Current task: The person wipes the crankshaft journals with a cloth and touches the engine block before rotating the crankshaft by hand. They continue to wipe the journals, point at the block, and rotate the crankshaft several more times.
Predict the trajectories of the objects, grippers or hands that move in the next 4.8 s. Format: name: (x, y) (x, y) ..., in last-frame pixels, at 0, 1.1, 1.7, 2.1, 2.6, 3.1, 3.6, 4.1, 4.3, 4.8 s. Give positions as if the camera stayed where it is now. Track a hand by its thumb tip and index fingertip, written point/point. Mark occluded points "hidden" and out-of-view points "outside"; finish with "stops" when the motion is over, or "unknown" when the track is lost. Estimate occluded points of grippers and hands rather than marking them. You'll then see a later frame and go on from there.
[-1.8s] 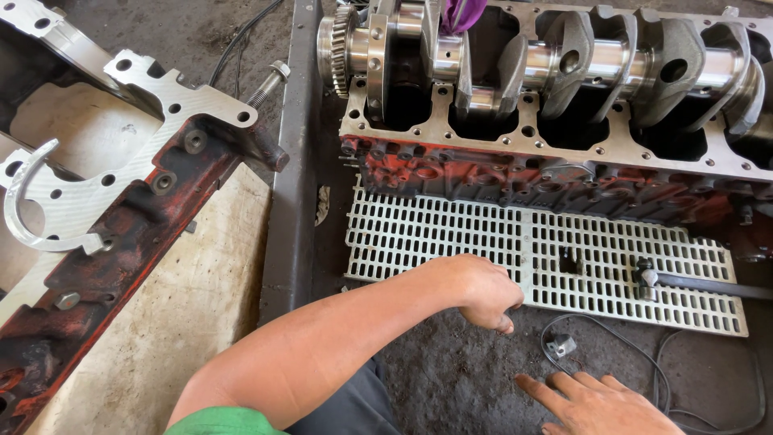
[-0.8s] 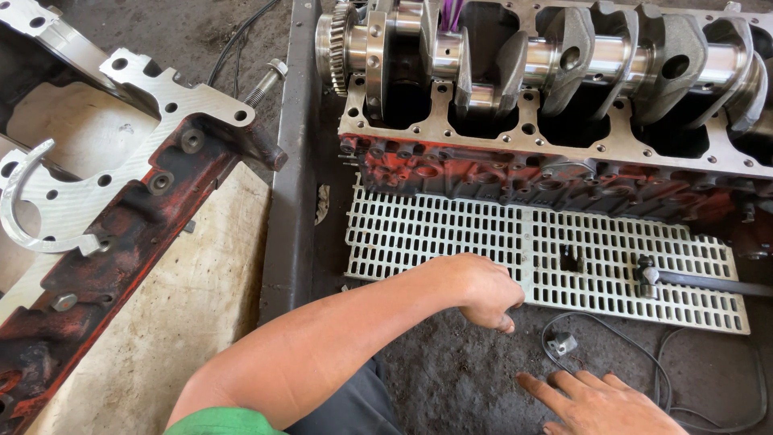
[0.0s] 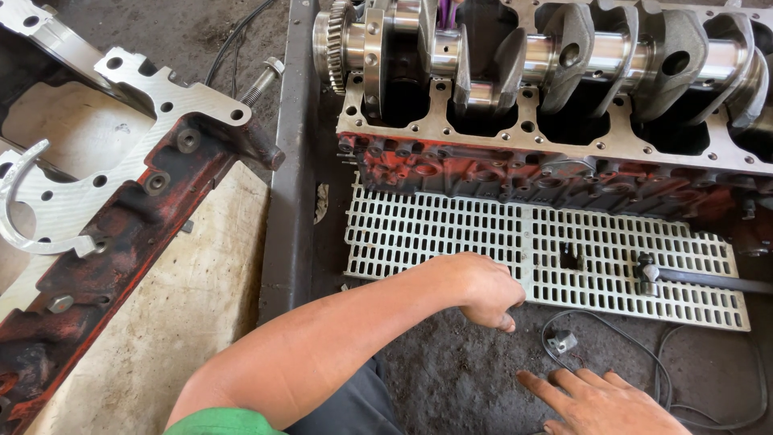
left hand: (512, 337)/(504, 309) (511, 336)/(506, 309) (515, 336)/(519, 309) (504, 333)/(513, 306) (491, 320)/(493, 295) (494, 324)/(499, 299) (498, 329)/(503, 302) stops
right hand: (549, 420)/(527, 375) (548, 424)/(528, 375) outside/(528, 383) outside/(523, 386) (540, 419)/(519, 379) outside/(532, 391) outside/(524, 382) stops

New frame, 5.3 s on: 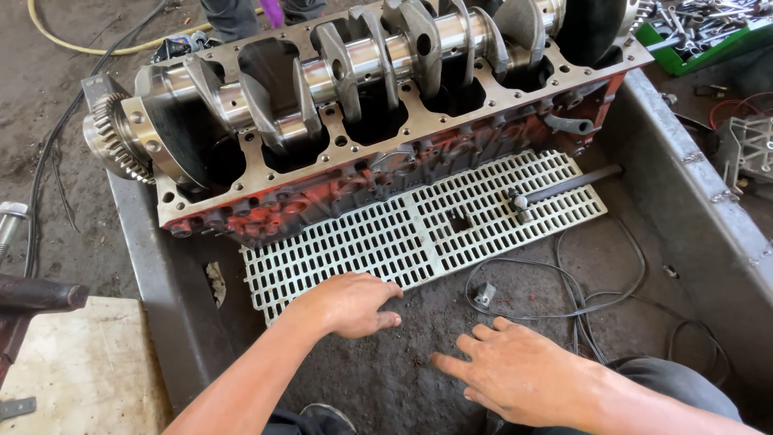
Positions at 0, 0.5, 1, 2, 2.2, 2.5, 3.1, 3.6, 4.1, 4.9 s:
right hand: (469, 398)/(437, 357) (467, 393)/(436, 360) (467, 356)/(454, 341) (469, 382)/(437, 363) (471, 404)/(438, 369) (475, 407)/(440, 364) stops

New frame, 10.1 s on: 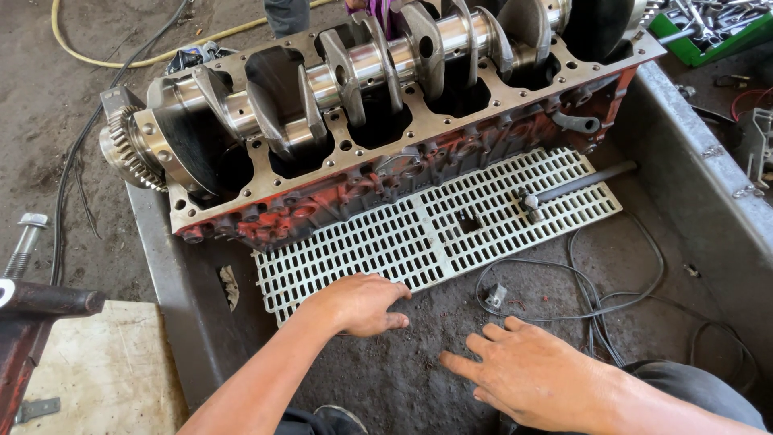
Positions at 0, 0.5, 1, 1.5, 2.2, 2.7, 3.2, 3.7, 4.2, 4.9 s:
right hand: (479, 398)/(446, 357) (479, 399)/(445, 358) (478, 399)/(445, 358) (478, 400)/(445, 359) (479, 399)/(445, 358) (479, 399)/(445, 357) (479, 399)/(445, 358) (480, 394)/(444, 353) (480, 392)/(445, 353) (476, 375)/(446, 356)

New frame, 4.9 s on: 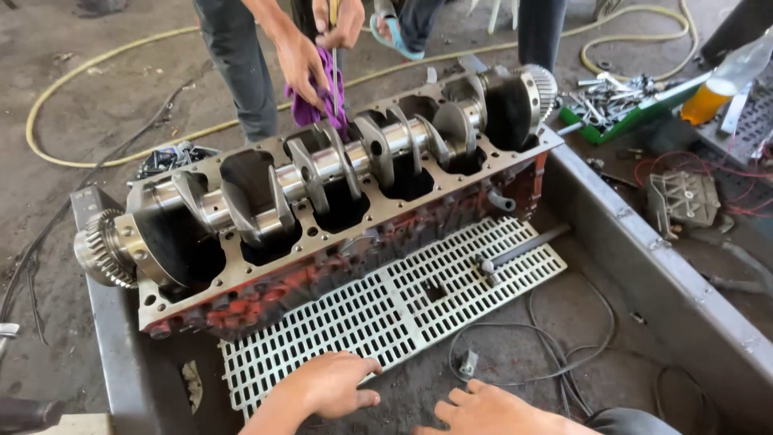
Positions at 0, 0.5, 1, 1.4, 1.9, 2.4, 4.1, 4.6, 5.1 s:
left hand: (376, 396)/(375, 366) (375, 396)/(372, 367) (374, 394)/(371, 365) (375, 393)/(372, 363) (330, 323)/(328, 301) (77, 242)/(75, 232) unknown
right hand: outside/(419, 426) outside/(420, 428) outside/(415, 425) outside/(419, 416) (441, 394)/(423, 380) (432, 373)/(409, 361) (446, 358)/(448, 339) (453, 313)/(449, 282) (458, 294)/(455, 255)

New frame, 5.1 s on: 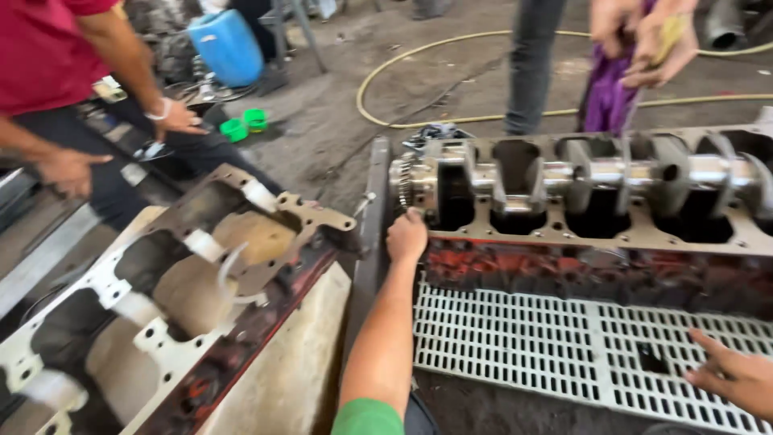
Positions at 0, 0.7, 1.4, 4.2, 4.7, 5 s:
left hand: (411, 208)/(411, 221) (400, 213)/(401, 222) (393, 214)/(386, 229) unknown
right hand: (684, 377)/(700, 334) (677, 371)/(697, 322) (692, 350)/(741, 306) (716, 325)/(732, 308) outside outside

